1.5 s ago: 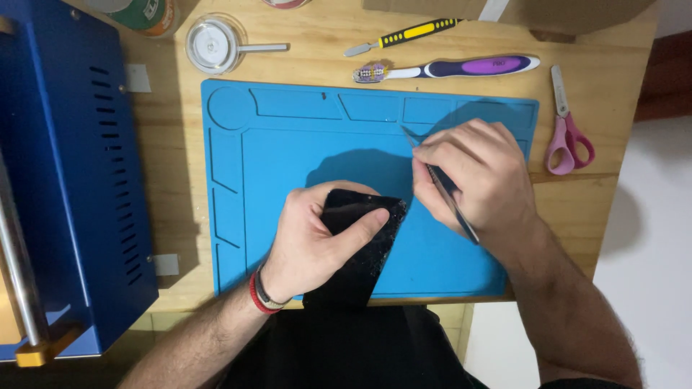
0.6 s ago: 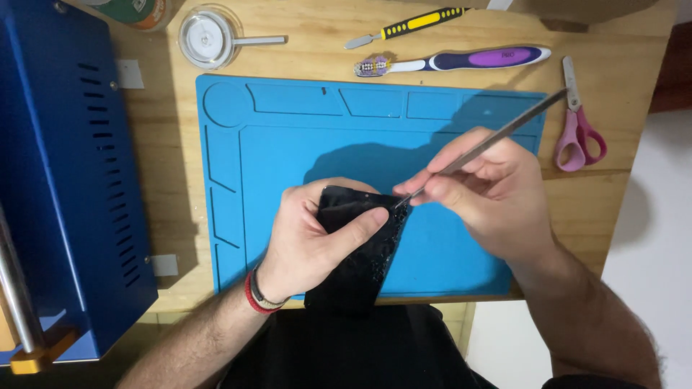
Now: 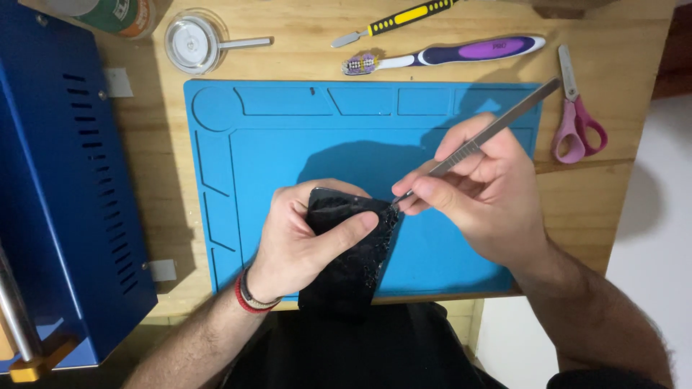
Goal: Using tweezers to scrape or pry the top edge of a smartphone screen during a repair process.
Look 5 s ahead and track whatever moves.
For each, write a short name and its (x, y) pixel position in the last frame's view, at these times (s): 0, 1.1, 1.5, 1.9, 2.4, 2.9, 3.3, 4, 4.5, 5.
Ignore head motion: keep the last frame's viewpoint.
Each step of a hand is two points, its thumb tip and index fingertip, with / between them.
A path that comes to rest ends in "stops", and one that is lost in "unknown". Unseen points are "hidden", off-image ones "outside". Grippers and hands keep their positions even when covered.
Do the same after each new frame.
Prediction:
long metal tweezers: (478, 140) (493, 144) (489, 145) (475, 140) (471, 138) (479, 139) (478, 141) (480, 137) (481, 141) (472, 140)
left hand: (375, 218)/(371, 214) (380, 217)/(378, 215) (383, 220)/(382, 217) (386, 221)/(387, 221) (382, 217)/(381, 216) (380, 217)/(381, 217) (384, 218)/(384, 217) (381, 214)/(379, 214) (382, 216)/(382, 215) (384, 219)/(385, 219)
right hand: (416, 181)/(437, 156) (403, 195)/(420, 189) (408, 201)/(423, 195) (407, 203)/(424, 198) (411, 204)/(425, 194) (407, 194)/(421, 187) (408, 200)/(422, 193) (409, 189)/(421, 182) (405, 196)/(420, 190) (405, 202)/(419, 196)

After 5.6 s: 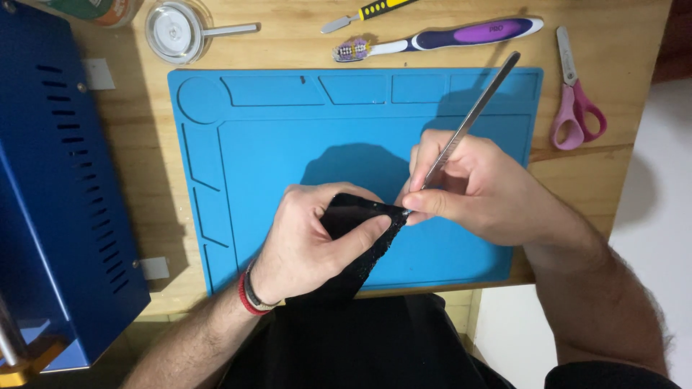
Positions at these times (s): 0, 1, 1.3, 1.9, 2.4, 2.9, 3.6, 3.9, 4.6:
long metal tweezers: (463, 132) (477, 126) (478, 126) (480, 124) (480, 125) (475, 128) (491, 130) (486, 127) (483, 132)
left hand: (387, 218)/(386, 215) (376, 206)/(375, 207) (373, 203)/(372, 201) (374, 200)/(370, 199) (372, 200)/(366, 198) (371, 199)/(364, 197) (372, 200)/(368, 198) stops
right hand: (404, 202)/(417, 194) (401, 186)/(416, 179) (400, 179)/(416, 174) (402, 179)/(416, 174) (402, 176)/(417, 168) (399, 176)/(413, 170) (403, 173)/(418, 164) (401, 179)/(417, 170) (398, 182)/(415, 175)

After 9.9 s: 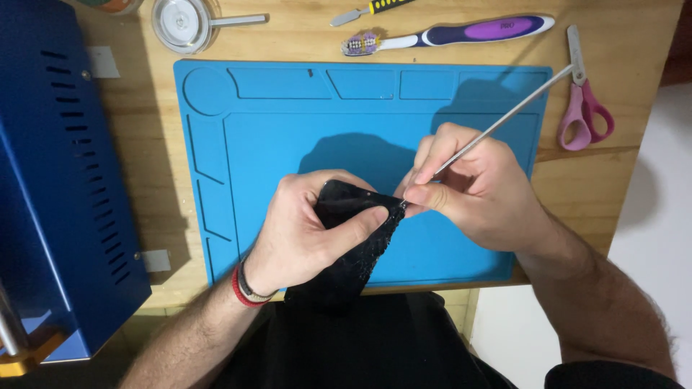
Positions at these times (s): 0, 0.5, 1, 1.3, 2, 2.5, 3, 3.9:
left hand: (382, 210)/(376, 209) (383, 210)/(377, 208) (381, 208)/(376, 208) (382, 209)/(377, 209) (383, 208)/(378, 209) (381, 207)/(376, 209) (379, 197)/(373, 197) (379, 195)/(373, 196)

